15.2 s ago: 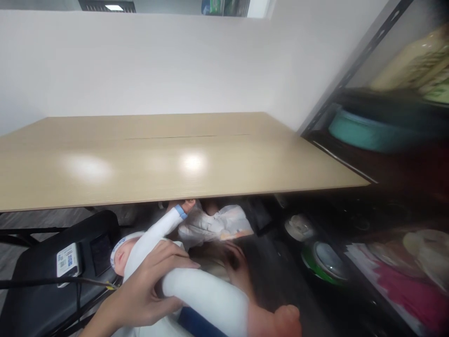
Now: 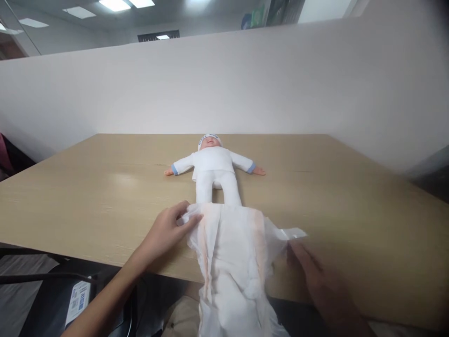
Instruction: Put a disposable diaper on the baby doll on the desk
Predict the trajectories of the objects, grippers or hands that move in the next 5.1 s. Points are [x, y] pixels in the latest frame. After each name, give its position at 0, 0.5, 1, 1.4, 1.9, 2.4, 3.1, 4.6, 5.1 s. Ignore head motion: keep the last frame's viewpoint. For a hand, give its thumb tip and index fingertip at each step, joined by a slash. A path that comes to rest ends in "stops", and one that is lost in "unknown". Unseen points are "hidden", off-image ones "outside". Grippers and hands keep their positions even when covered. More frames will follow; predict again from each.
baby doll in white outfit: [214, 171] [214, 171] [214, 171] [214, 171] [215, 173] [214, 158] [209, 157] [213, 156] [212, 154]
white disposable diaper: [233, 276] [224, 262] [222, 274] [222, 274] [223, 279] [219, 263] [214, 242] [206, 213] [207, 209]
left hand: [201, 214]/[186, 224] [193, 214]/[189, 202] [195, 218]/[234, 205] [207, 224]/[242, 221] [228, 227]/[240, 222] [233, 186]/[256, 179] [227, 172]/[250, 162] [214, 168]/[239, 159] [212, 166]/[235, 157]
right hand: [294, 241]/[290, 259] [217, 268]/[212, 234] [204, 298]/[204, 262] [204, 299]/[204, 264] [208, 294]/[207, 258] [202, 268]/[200, 235] [200, 225]/[199, 203] [192, 185]/[197, 179] unknown

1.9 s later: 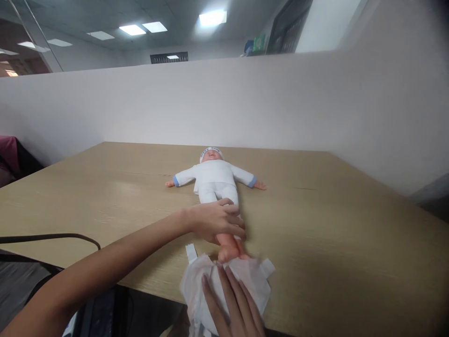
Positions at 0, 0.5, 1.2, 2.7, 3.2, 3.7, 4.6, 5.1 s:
baby doll in white outfit: [216, 186] [215, 172] [211, 171] [215, 170] [214, 168] [213, 168] [210, 176] [209, 184]
white disposable diaper: [222, 304] [218, 285] [213, 261] [206, 228] [207, 224] [208, 219] stops
left hand: [228, 245]/[241, 240] [234, 203]/[257, 198] [228, 189]/[251, 180] [216, 184]/[240, 177] [214, 182]/[236, 175] [215, 183]/[236, 175] [211, 215]/[228, 205] [183, 239]/[193, 224]
right hand: [205, 321]/[205, 279] [199, 290]/[199, 252] [199, 241]/[199, 217] [193, 198]/[199, 192] unknown

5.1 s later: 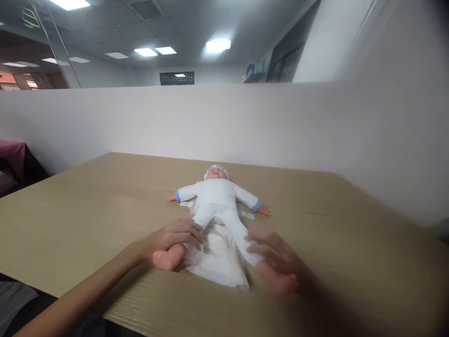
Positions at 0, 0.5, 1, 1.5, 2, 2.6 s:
white disposable diaper: [217, 243] [217, 243] [217, 243] [217, 247] [218, 243] [220, 219]
left hand: [191, 269]/[202, 251] [186, 267]/[200, 253] [188, 272]/[201, 253] [184, 308]/[203, 256] [194, 325]/[208, 254] [210, 195]/[210, 202]
right hand: [263, 253]/[251, 252] [255, 261]/[243, 260] [237, 279]/[228, 250] [241, 249]/[237, 250] [242, 244]/[241, 252] [236, 202]/[237, 211]

